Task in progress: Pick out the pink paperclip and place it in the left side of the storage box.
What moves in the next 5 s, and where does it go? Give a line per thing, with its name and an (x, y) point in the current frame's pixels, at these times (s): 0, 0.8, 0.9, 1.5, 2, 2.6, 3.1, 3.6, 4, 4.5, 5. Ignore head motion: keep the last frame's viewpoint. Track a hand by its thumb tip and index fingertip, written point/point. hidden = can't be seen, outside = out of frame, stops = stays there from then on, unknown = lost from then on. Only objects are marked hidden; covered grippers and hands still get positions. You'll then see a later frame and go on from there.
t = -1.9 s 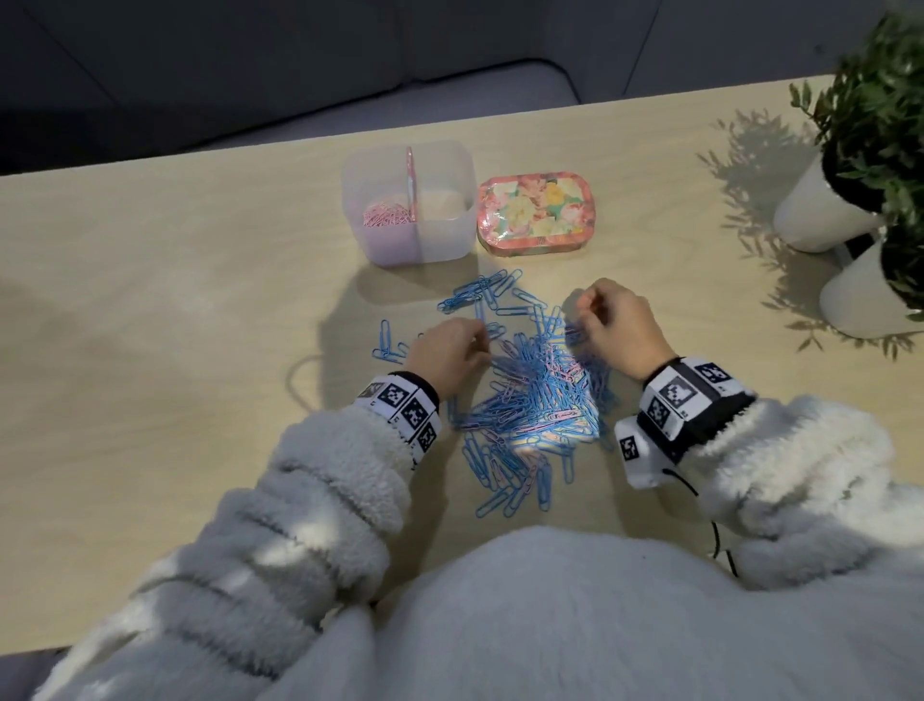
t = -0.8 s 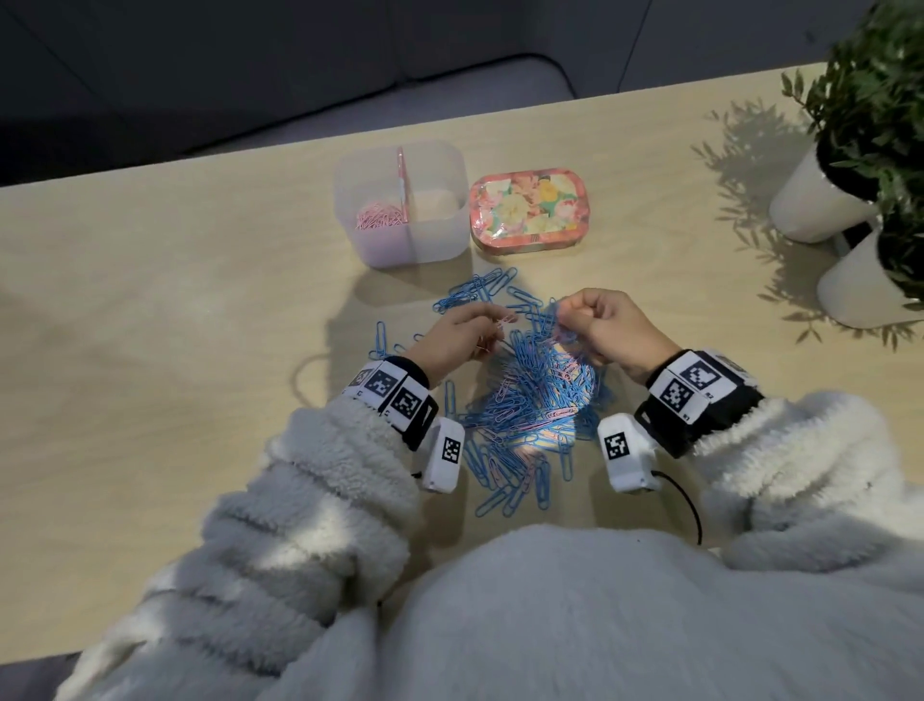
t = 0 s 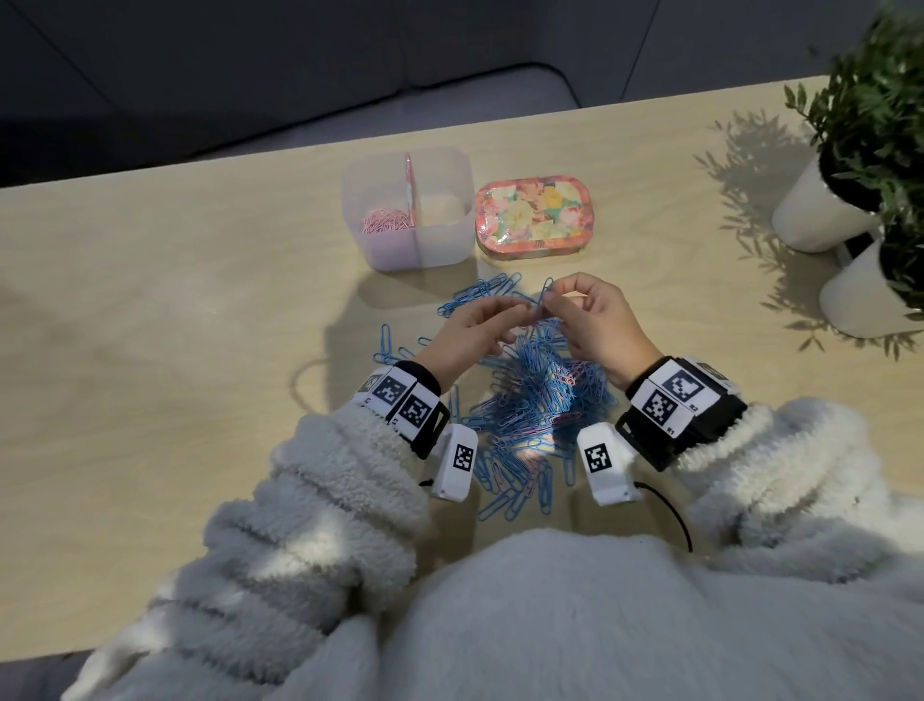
pink paperclip: hidden hidden hidden hidden hidden hidden hidden hidden (581, 342) (575, 306) (490, 240)
left hand: (521, 310)/(531, 308) (479, 298)/(471, 333) (484, 306)/(477, 339) (489, 363)/(495, 372) (497, 371)/(487, 371) (483, 353)/(500, 364) (508, 348)/(515, 371) (594, 348)/(590, 340) (573, 332)/(571, 335) (576, 289)/(565, 306) (490, 221)/(498, 242)
right hand: (548, 292)/(551, 299) (594, 318)/(577, 308) (576, 321)/(561, 310) (516, 315)/(518, 320) (587, 333)/(586, 334) (609, 300)/(603, 298) (594, 307)/(596, 299) (653, 304)/(641, 303) (628, 362)/(635, 351) (630, 357)/(638, 361) (625, 310)/(622, 296)

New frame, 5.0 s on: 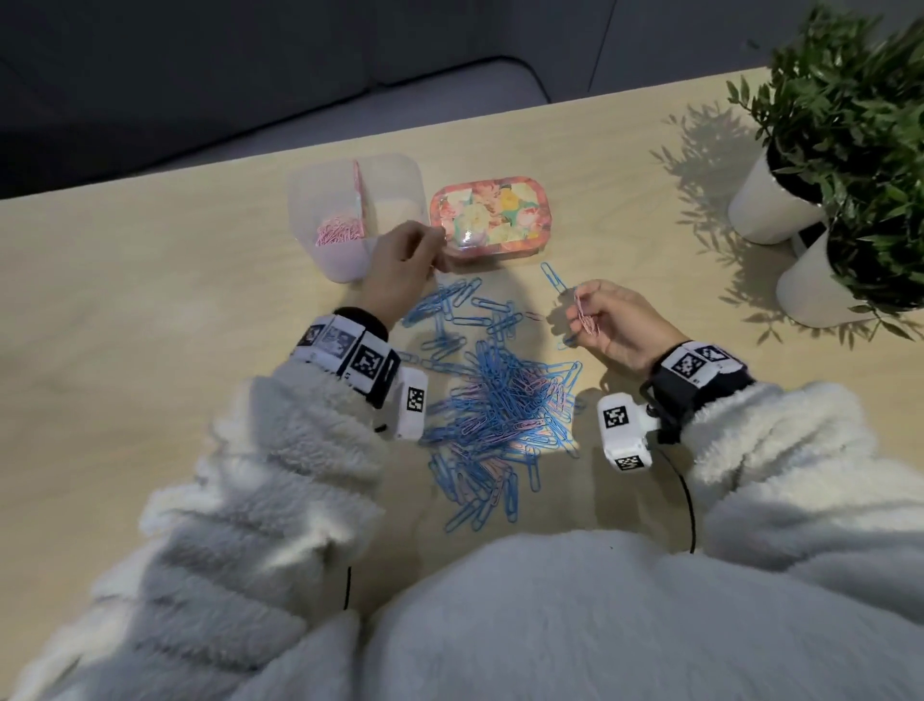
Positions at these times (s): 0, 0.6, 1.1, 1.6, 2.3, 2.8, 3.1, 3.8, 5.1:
pink paperclip: (582, 312) hidden hidden (323, 205) (342, 187) (325, 205) (334, 213) (309, 213) (324, 201)
pink paperclip: (440, 249) (338, 210) (322, 209) (304, 208) (317, 221) (315, 208) (322, 216) (298, 208) hidden
left hand: (439, 229)/(449, 250) (320, 200)/(338, 198) (308, 211)/(316, 194) (288, 202)/(284, 182) (316, 218)/(312, 214) (298, 204)/(313, 207) (305, 209)/(320, 220) (283, 183)/(301, 231) (325, 211)/(331, 214)
right hand: (583, 311)/(578, 298) (535, 312)/(542, 320) (340, 188)/(323, 201) (319, 215)/(330, 220) (327, 189)/(319, 201) (334, 201)/(326, 207) (335, 201)/(324, 209) (322, 203)/(306, 212) (344, 208)/(330, 208)

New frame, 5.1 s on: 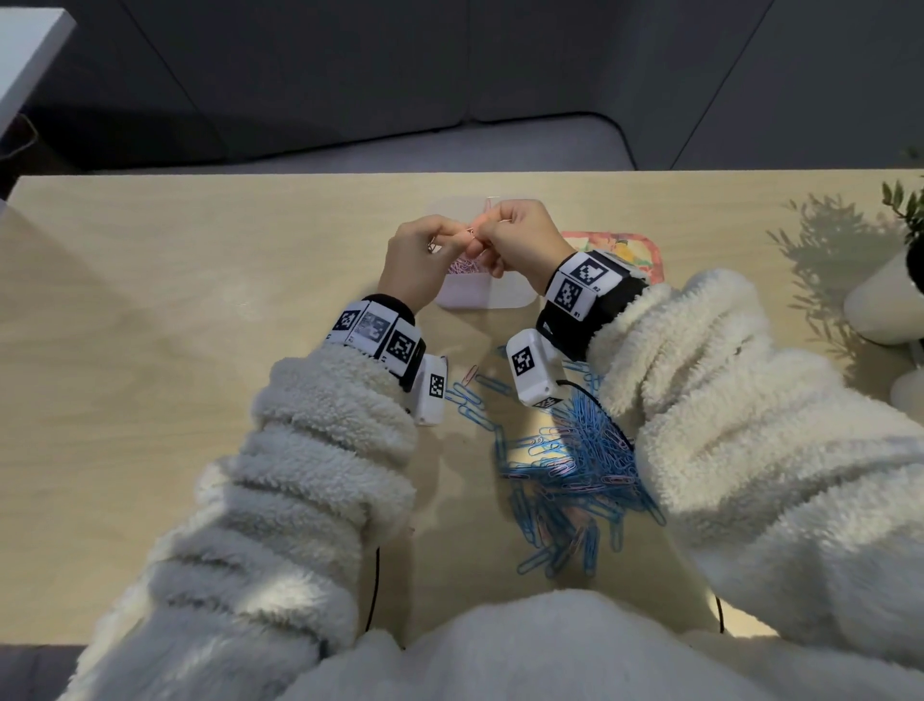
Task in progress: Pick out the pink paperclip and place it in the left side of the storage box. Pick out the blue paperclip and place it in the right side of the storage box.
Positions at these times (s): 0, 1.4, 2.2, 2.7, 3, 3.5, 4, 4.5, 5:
pink paperclip: (471, 230) (480, 230) (472, 238) (467, 228) (479, 249) hidden hidden hidden hidden
left hand: (466, 238)/(468, 241) (456, 234)/(461, 238) (440, 228)/(455, 229) (452, 224)/(464, 226) (441, 207)/(451, 210) (436, 227)/(443, 222) (439, 304)/(455, 295) (483, 417)/(485, 411) (502, 458)/(502, 459)
right hand: (485, 239)/(476, 238) (491, 233)/(480, 235) (484, 240)/(471, 239) (474, 234)/(473, 230) (485, 254)/(485, 258) (519, 234)/(488, 241) (481, 383)/(477, 377) (586, 401)/(589, 415) (568, 457)/(570, 457)

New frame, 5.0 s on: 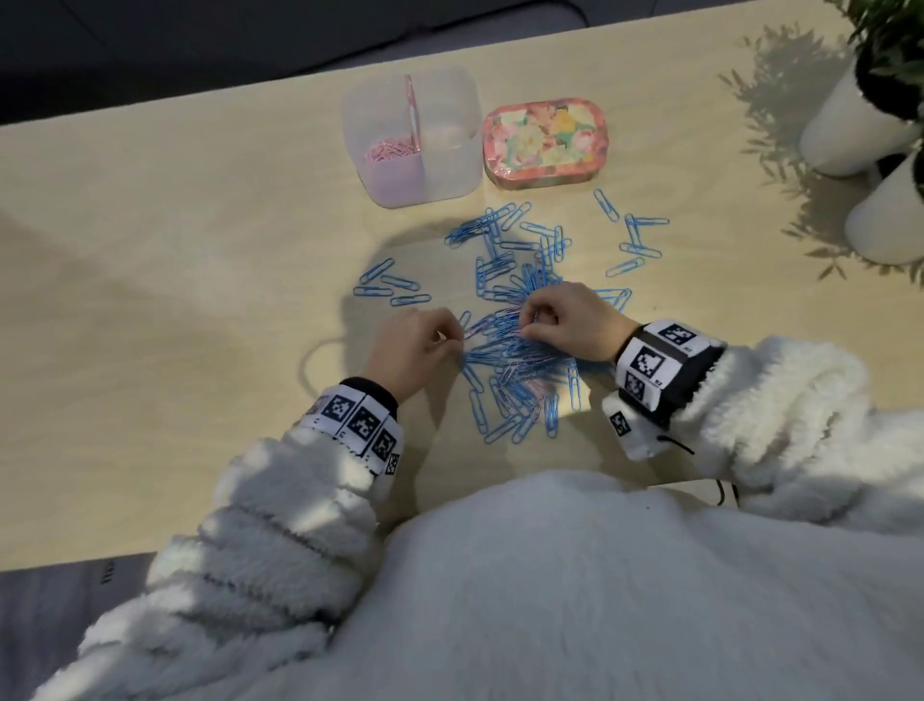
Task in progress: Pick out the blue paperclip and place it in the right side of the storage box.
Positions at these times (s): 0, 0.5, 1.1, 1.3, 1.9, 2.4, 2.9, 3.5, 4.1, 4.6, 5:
blue paperclip: hidden hidden hidden hidden hidden hidden hidden hidden hidden (648, 297) (667, 277)
left hand: (458, 342)/(458, 343) (478, 319)/(467, 322) (471, 307)/(465, 301) (479, 314)/(468, 312) (501, 272)/(495, 284) (518, 291)/(518, 284) (506, 299)/(503, 299) (551, 269)/(535, 287) (569, 258)/(564, 259) (591, 266)/(592, 274) (571, 245)/(575, 249)
right hand: (522, 331)/(524, 332) (569, 281)/(553, 277) (532, 282)/(535, 292) (580, 276)/(582, 288) (540, 272)/(558, 286) (573, 316)/(588, 320) (591, 312)/(600, 305) (664, 250)/(665, 236) (596, 320)/(619, 335) (644, 304)/(651, 306) (667, 278)/(671, 288)

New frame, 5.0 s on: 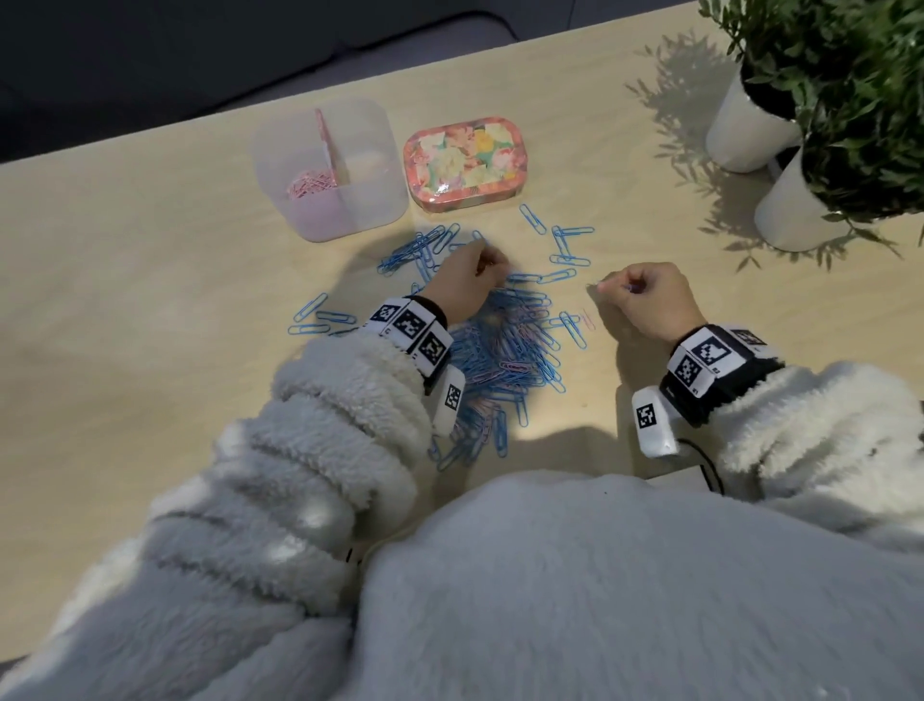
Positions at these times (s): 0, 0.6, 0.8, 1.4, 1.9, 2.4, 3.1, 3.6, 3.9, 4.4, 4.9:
blue paperclip: (596, 285) (616, 276) stops
pink paperclip: (585, 318) (596, 310) (600, 307) (561, 296) (567, 298) hidden hidden hidden hidden hidden (557, 307)
left hand: (500, 263)/(505, 266) (514, 287)/(512, 284) (523, 289)/(520, 288) (503, 296)/(502, 287) (455, 259)/(445, 284) (478, 294)/(473, 294) (491, 303)/(488, 300) (484, 310)/(480, 306) (417, 258)/(411, 260) (281, 163)/(287, 169) (466, 287)/(471, 280)
right hand: (596, 285)/(602, 295) (586, 323)/(593, 330) (581, 324)/(588, 326) (550, 314)/(548, 302) (548, 315)/(558, 315) (563, 292)/(566, 298) (511, 299)/(519, 305) (516, 317)/(517, 321) (512, 310)/(520, 310) (507, 324)/(520, 327) (541, 287)/(537, 293)

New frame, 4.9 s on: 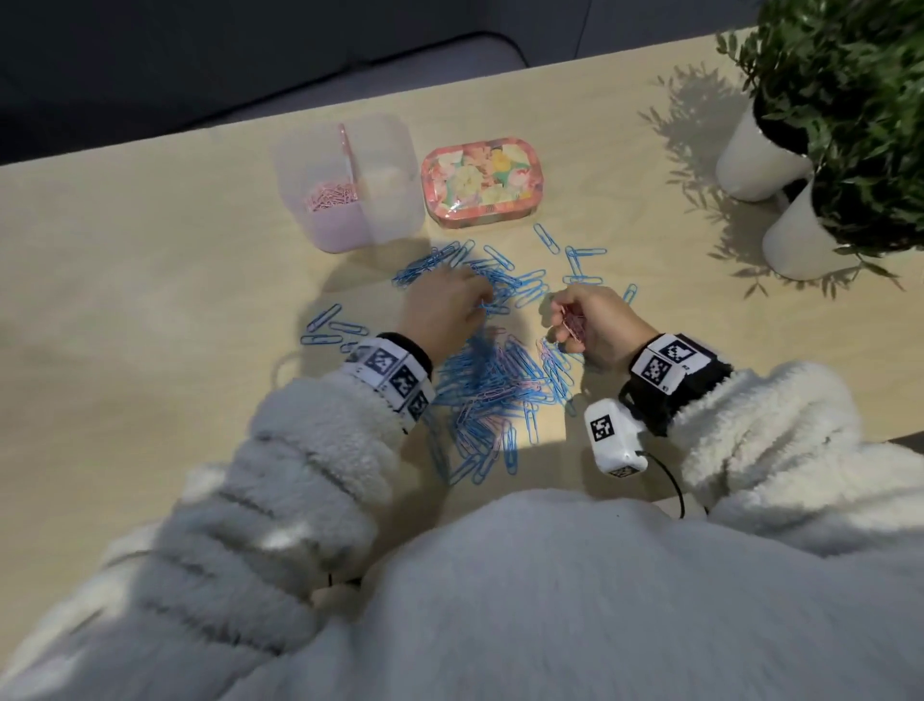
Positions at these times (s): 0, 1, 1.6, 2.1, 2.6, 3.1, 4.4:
left hand: (482, 304)/(486, 296) (318, 187)/(324, 186) (384, 397)/(386, 393) (466, 400)/(462, 405) (478, 372)/(484, 369) (502, 342)/(496, 328) (509, 353)/(514, 347)
right hand: (555, 305)/(552, 312) (500, 328)/(520, 332) (309, 161)/(305, 180) (576, 317)/(572, 328) (604, 357)/(593, 352) (570, 355)/(566, 359) (557, 315)/(554, 307)

